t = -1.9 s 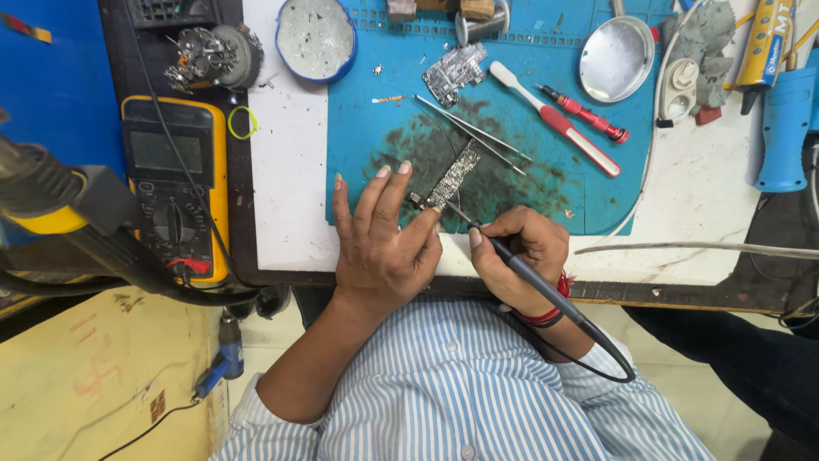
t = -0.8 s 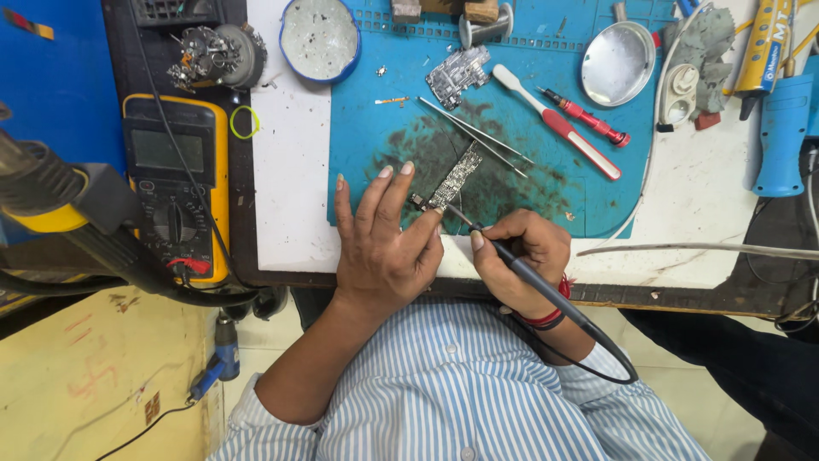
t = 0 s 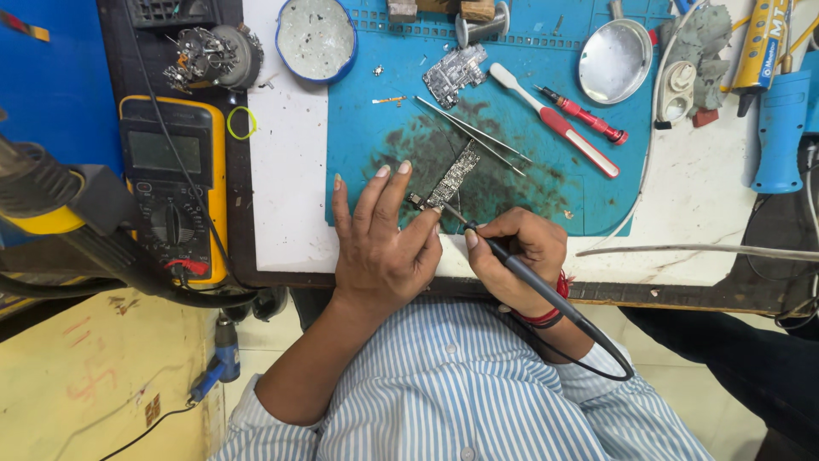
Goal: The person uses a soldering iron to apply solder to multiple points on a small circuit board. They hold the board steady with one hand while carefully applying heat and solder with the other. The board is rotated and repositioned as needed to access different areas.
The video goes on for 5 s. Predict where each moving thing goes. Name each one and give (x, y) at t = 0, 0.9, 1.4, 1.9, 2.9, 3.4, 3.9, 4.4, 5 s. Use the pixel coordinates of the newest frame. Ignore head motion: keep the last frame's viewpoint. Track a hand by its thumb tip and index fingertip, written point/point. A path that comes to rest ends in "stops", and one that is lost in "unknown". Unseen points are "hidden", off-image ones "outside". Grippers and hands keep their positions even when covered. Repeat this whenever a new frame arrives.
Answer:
small black circuit board: (452, 178) (452, 177) (451, 177) (445, 169) (461, 182) stops
black soldering iron: (517, 268) (519, 269) (517, 267) (522, 246) (559, 239) (541, 233) (538, 233) stops
left hand: (436, 227)/(434, 213) (435, 227)/(433, 213) (435, 227)/(433, 213) (430, 215)/(417, 191) (425, 194)/(420, 169) (433, 200)/(430, 181) stops
right hand: (473, 234)/(487, 234) (475, 233)/(487, 234) (475, 232)/(487, 234) (484, 212)/(497, 205) (513, 196)/(511, 192) (494, 199)/(491, 202) stops

